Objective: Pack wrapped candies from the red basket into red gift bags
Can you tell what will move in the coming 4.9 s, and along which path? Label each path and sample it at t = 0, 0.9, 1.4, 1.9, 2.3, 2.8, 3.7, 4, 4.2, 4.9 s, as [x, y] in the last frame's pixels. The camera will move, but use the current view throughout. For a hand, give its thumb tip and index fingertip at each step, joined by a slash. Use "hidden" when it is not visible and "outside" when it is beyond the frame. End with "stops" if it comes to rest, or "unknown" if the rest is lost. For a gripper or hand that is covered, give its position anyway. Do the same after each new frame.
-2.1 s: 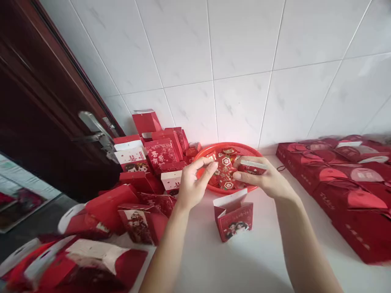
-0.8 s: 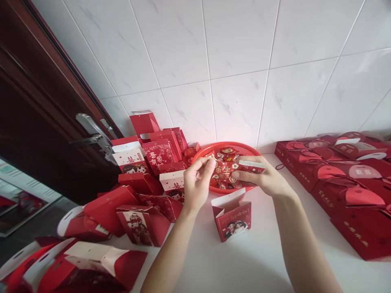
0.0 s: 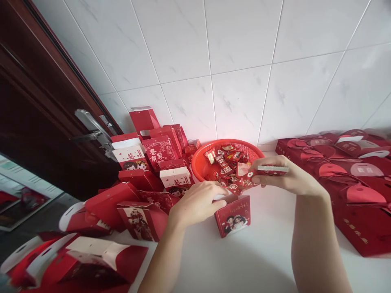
red gift bag with cartoon wedding couple: [233, 216] [234, 213] [228, 207] [228, 206] [229, 207] [230, 207] [228, 205] [229, 204] [232, 204] [235, 178]
handful of wrapped candies with small flat box: [260, 173] [252, 163] [235, 177] [240, 179] [233, 183] [230, 201] hidden hidden hidden hidden
left hand: [227, 202]/[233, 202] [227, 220]/[231, 196] [222, 210]/[227, 194] [221, 211]/[230, 190] [223, 216]/[236, 194] [223, 218]/[227, 198] [223, 217]/[233, 193] [224, 207]/[230, 189] [221, 191]/[234, 188] [210, 155]/[204, 145]
right hand: [250, 181]/[254, 179] [236, 162]/[236, 168] [218, 191]/[224, 186] [234, 176]/[235, 167] [234, 188]/[234, 182] [235, 205]/[222, 202] [237, 201]/[230, 201] [241, 185]/[240, 181] [238, 181]/[237, 172] [239, 159]/[238, 165]

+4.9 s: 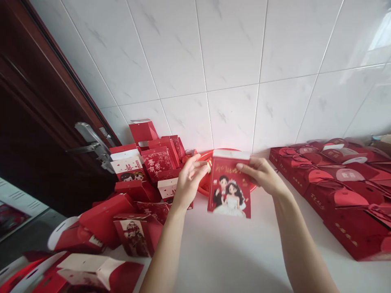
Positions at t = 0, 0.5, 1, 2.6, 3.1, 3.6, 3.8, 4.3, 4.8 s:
red gift bag with cartoon wedding couple: [230, 185] [231, 199] [235, 206] hidden hidden hidden hidden hidden hidden
red floral gift bag with Chinese characters: [155, 211] [155, 211] [155, 211] [155, 211] [155, 211] [155, 211] [164, 220] [236, 252] [234, 226]
left hand: [207, 164]/[202, 155] [220, 171]/[221, 165] [222, 177]/[221, 173] outside [200, 249]/[199, 253] [147, 207]/[155, 198] [153, 201]/[161, 199] [236, 208]/[242, 212] [234, 203]/[244, 202]

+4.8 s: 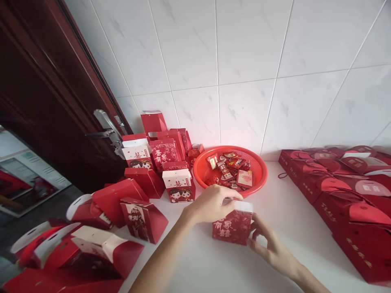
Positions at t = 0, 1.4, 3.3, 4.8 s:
red floral gift bag with Chinese characters: [233, 224] [225, 229] stops
left hand: [235, 201]/[245, 202] [224, 179]/[217, 173] unknown
right hand: [247, 234]/[239, 215] [250, 156]/[246, 155] [249, 152]/[251, 153] [247, 151]/[246, 150]

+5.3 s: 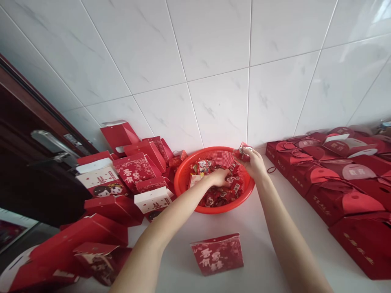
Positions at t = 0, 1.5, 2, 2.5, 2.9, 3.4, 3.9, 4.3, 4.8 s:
handful of red and orange wrapped candies: [244, 151] [242, 151] [242, 151] [242, 151] [242, 151] [242, 151] [239, 152] stops
left hand: [229, 186]/[231, 180] [221, 161]/[222, 158] [223, 172]/[224, 167] [216, 188]/[222, 185] [223, 173]/[224, 169] [228, 194]/[230, 191] [230, 153]/[223, 159] [234, 154]/[224, 156] [213, 186]/[212, 183]
right hand: [241, 146]/[242, 150] [238, 147]/[239, 150] [238, 147]/[238, 150] [237, 148]/[238, 150] [237, 148]/[238, 151] [237, 148]/[238, 150] [233, 150]/[235, 152] [228, 154]/[230, 155] [233, 152]/[236, 153]

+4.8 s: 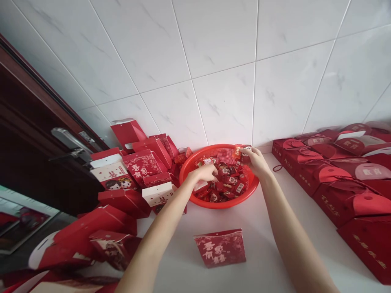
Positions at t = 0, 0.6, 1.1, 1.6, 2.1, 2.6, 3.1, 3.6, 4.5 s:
handful of red and orange wrapped candies: [242, 152] [242, 153] [242, 152] [241, 154] [248, 160] [246, 163] [246, 162] [233, 173] [240, 175]
left hand: [217, 183]/[215, 180] [210, 152]/[211, 149] [216, 195]/[219, 189] [216, 165]/[211, 168] [210, 165]/[210, 166] [220, 191]/[219, 183] [217, 177]/[218, 171] [213, 178]/[215, 164] [212, 236]/[207, 212]
right hand: [237, 149]/[240, 150] [237, 150]/[240, 151] [236, 150]/[240, 151] [235, 151]/[238, 152] [242, 154]/[245, 155] [236, 158]/[241, 158] [237, 159]/[239, 158] [226, 171]/[228, 169] [226, 175]/[227, 172]

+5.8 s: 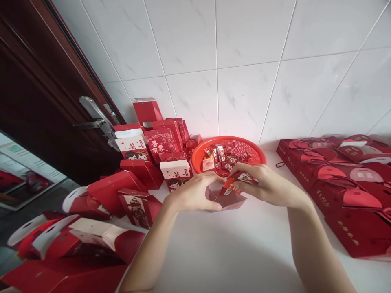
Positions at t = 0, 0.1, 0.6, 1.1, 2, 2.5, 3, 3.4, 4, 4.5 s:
red floral gift bag with Chinese characters: [227, 198] [226, 198] [227, 196] [226, 197] [226, 198] [226, 197] [224, 195] [220, 184] [225, 185] [229, 186]
handful of red and orange wrapped candies: [238, 181] [238, 183] [240, 170] [234, 174] [234, 177] hidden hidden hidden hidden hidden
left hand: [221, 208]/[229, 183] [221, 208]/[228, 184] [221, 208]/[226, 184] [220, 204]/[225, 182] [220, 204]/[225, 181] [220, 204]/[225, 182] [216, 184]/[224, 183] [208, 160]/[203, 146] [213, 165]/[211, 159] [216, 167]/[216, 158]
right hand: [233, 183]/[230, 184] [231, 184]/[230, 187] [230, 176]/[233, 177] [226, 178]/[224, 179] [227, 177]/[224, 179] [230, 182]/[222, 182] [235, 184]/[233, 173] [228, 171]/[227, 175] [235, 163]/[228, 154] [234, 159]/[231, 160]

